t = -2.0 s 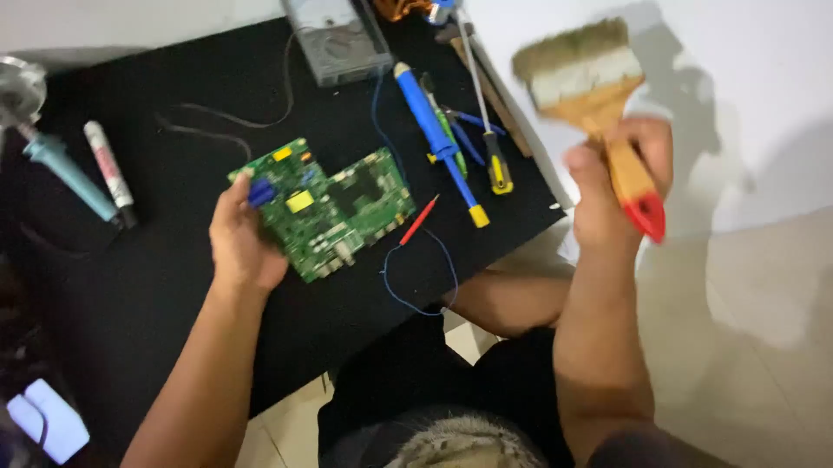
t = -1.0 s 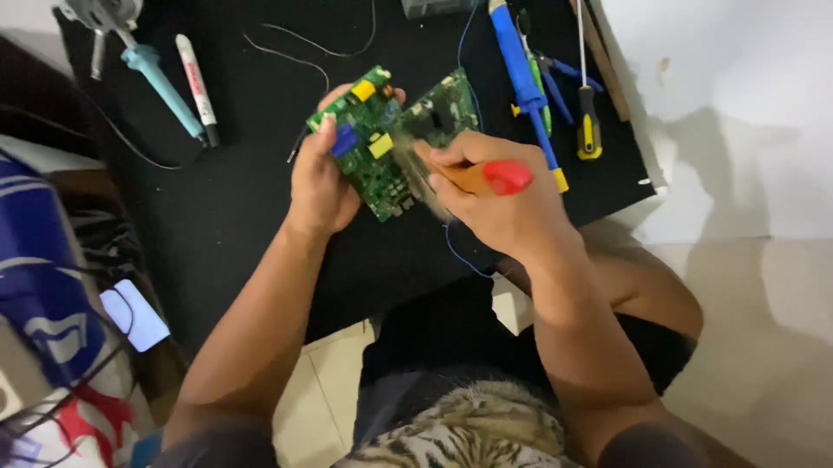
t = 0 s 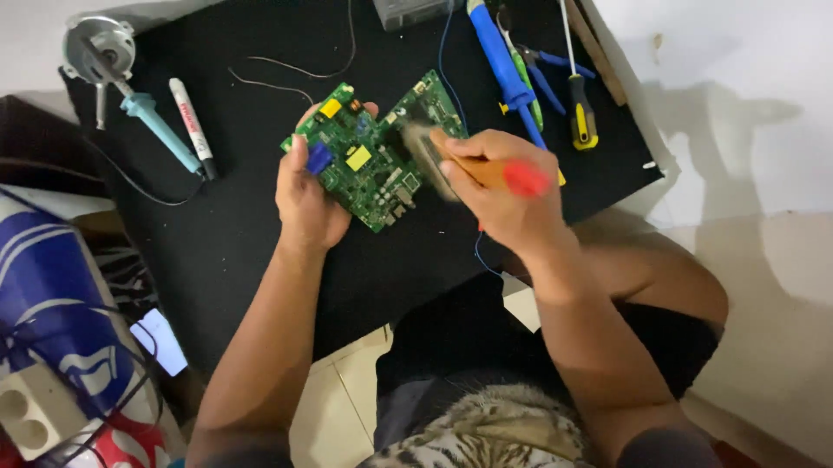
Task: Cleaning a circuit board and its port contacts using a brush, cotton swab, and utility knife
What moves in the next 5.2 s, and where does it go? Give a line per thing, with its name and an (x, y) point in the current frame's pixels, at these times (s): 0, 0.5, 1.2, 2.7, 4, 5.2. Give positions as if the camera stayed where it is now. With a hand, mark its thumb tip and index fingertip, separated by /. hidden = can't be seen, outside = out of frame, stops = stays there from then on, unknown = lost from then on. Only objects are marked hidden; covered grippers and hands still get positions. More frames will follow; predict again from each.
green circuit board: (375, 153) (380, 153) (380, 156) (385, 161) (386, 154) (395, 170)
wooden paintbrush with red tip: (466, 168) (461, 161) (462, 164) (462, 181) (396, 211) (396, 202)
left hand: (295, 138)/(329, 97) (299, 140)/(331, 101) (297, 137)/(334, 102) (340, 145)/(348, 123) (317, 145)/(342, 109) (344, 192)/(356, 100)
right hand: (446, 165)/(451, 154) (450, 166)/(454, 151) (449, 164)/(454, 154) (447, 184)/(453, 173) (371, 213)/(380, 196) (391, 201)/(381, 193)

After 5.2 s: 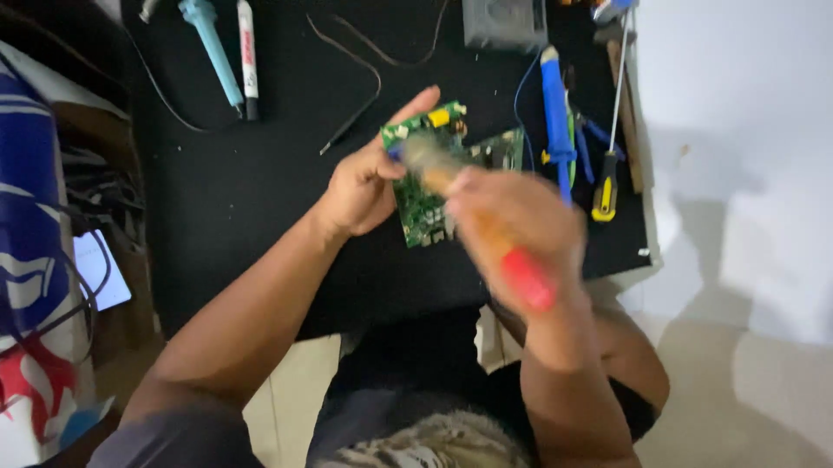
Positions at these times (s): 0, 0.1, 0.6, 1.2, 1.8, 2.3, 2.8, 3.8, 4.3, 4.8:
green circuit board: (449, 175) (446, 176) (449, 180) (451, 181) (451, 175) (450, 179) (439, 171) (421, 157) (429, 170) (435, 175)
wooden paintbrush with red tip: (466, 208) (455, 209) (453, 196) (461, 170) (449, 220) (755, 180) (629, 183) (569, 165) stops
green and white toothbrush: (570, 124) (570, 124) (570, 124) (570, 124) (570, 124) (570, 124) (570, 124) (562, 109) (602, 141) (507, 186)
left hand: (395, 179)/(433, 96) (394, 186)/(430, 87) (422, 188)/(428, 93) (404, 204)/(429, 107) (428, 196)/(435, 111) (415, 157)/(424, 101) (392, 127)/(421, 95) (350, 121)/(396, 122) (354, 130)/(406, 124) (366, 155)/(429, 103)
right hand: (453, 204)/(453, 194) (441, 212)/(438, 196) (453, 197)/(441, 181) (472, 171)/(467, 154) (440, 221)/(431, 209) (663, 176)/(717, 152) (600, 176)/(623, 141) (578, 135)/(580, 136) (624, 154)/(624, 156) (512, 241)/(514, 206)

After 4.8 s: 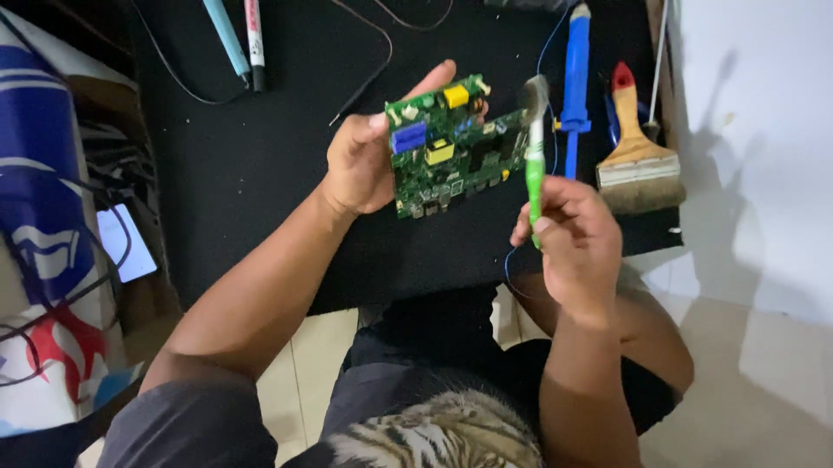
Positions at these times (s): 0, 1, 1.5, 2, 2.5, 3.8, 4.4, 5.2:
green circuit board: (456, 149) (458, 160) (463, 163) (456, 172) (456, 179) (464, 178) (452, 156) (442, 152)
green and white toothbrush: (535, 162) (507, 165) (526, 167) (581, 139) (550, 142) (511, 165) (546, 201) (529, 189)
left hand: (382, 126)/(452, 69) (385, 130)/(459, 66) (384, 138)/(459, 76) (385, 158)/(472, 124) (393, 155)/(473, 134) (392, 148)/(477, 123) (390, 108)/(455, 71) (387, 106)/(439, 86)
right hand: (536, 222)/(541, 185) (524, 176)/(516, 174) (539, 182)/(538, 175) (599, 151)/(612, 131) (571, 152)/(577, 130) (520, 177)/(535, 159) (545, 212)/(550, 205) (532, 207)/(529, 187)

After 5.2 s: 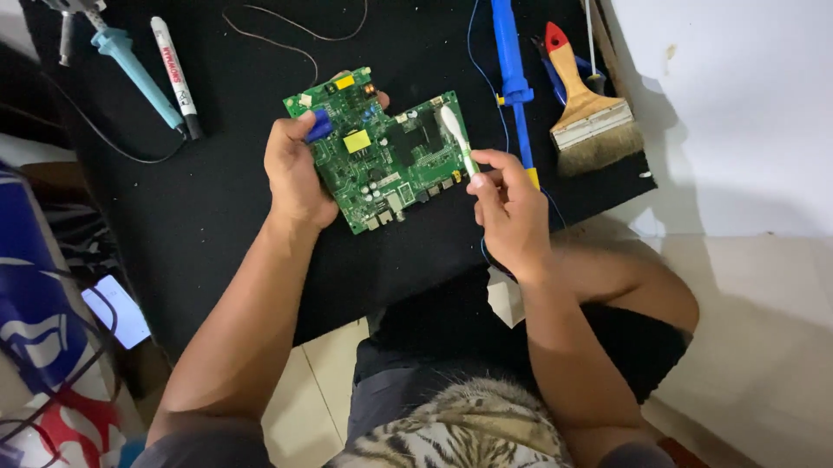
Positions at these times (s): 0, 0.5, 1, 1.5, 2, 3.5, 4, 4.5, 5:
green and white toothbrush: (469, 162) (430, 173) (425, 185) (417, 173) (452, 156) (424, 121) (431, 123) (459, 123) (414, 156)
left hand: (305, 121)/(353, 86) (311, 123)/(353, 79) (307, 126)/(351, 80) (317, 87)/(353, 102) (292, 92)/(349, 98) (313, 122)/(373, 86) (300, 125)/(363, 87) (279, 105)/(351, 87) (285, 97)/(356, 84)
right hand: (481, 178)/(473, 159) (440, 187)/(430, 172) (432, 194)/(423, 181) (424, 184)/(418, 174) (456, 172)/(452, 156) (427, 116)/(427, 119) (441, 126)/(437, 117) (464, 133)/(464, 124) (425, 159)/(415, 156)

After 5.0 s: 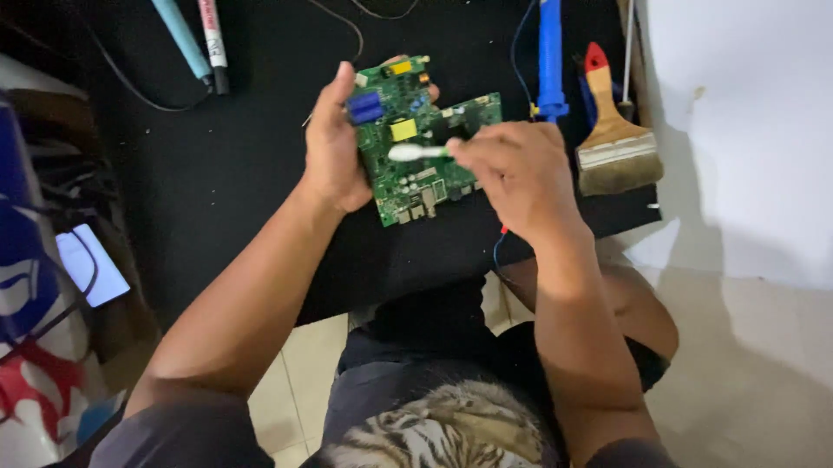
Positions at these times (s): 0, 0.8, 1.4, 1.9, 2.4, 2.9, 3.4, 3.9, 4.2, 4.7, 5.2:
green circuit board: (423, 140) (390, 120) (392, 118) (398, 138) (392, 149) (395, 140) (393, 126) (415, 156) stops
green and white toothbrush: (453, 151) (400, 207) (445, 218) (462, 197) (449, 226) (477, 199) (477, 179) (525, 195) (489, 209) (482, 217) (527, 202)
left hand: (340, 67)/(409, 68) (290, 75)/(351, 44) (289, 78)/(354, 48) (306, 121)/(365, 106) (315, 111)/(358, 107) (320, 88)/(350, 85) (325, 85)/(352, 77) (376, 105)/(385, 99) (397, 123)/(380, 97) (398, 125)/(385, 99) (390, 128)/(372, 93)
right hand: (463, 156)/(454, 150) (406, 224)/(404, 207) (444, 231)/(443, 214) (461, 210)/(465, 195) (455, 243)/(453, 226) (478, 208)/(482, 199) (475, 192)/(480, 180) (528, 207)/(530, 189) (495, 218)/(491, 204) (488, 224)/(485, 214) (529, 213)/(534, 202)

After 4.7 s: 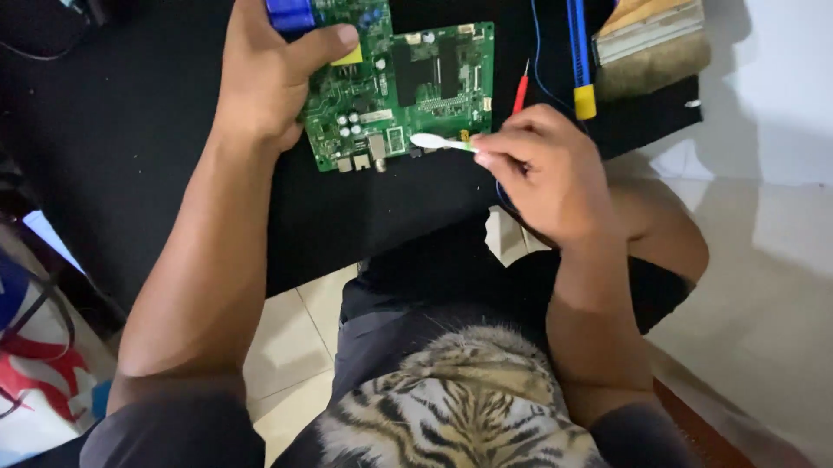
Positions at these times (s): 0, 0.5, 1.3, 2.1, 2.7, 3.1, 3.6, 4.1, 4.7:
green and white toothbrush: (474, 147) (530, 120) (461, 109) (484, 131) (493, 109) (497, 125) (537, 104) (499, 162) (536, 140)
left hand: (343, 35)/outside (335, 42)/outside (340, 35)/outside (334, 42)/outside (334, 47)/outside (335, 45)/outside (330, 48)/outside (329, 42)/outside (338, 38)/(309, 4)
right hand: (482, 156)/(477, 143) (533, 135)/(540, 119) (466, 133)/(470, 105) (489, 159)/(496, 134) (496, 139)/(504, 116) (503, 153)/(509, 135) (541, 135)/(549, 116) (505, 180)/(510, 161) (543, 153)/(547, 131)

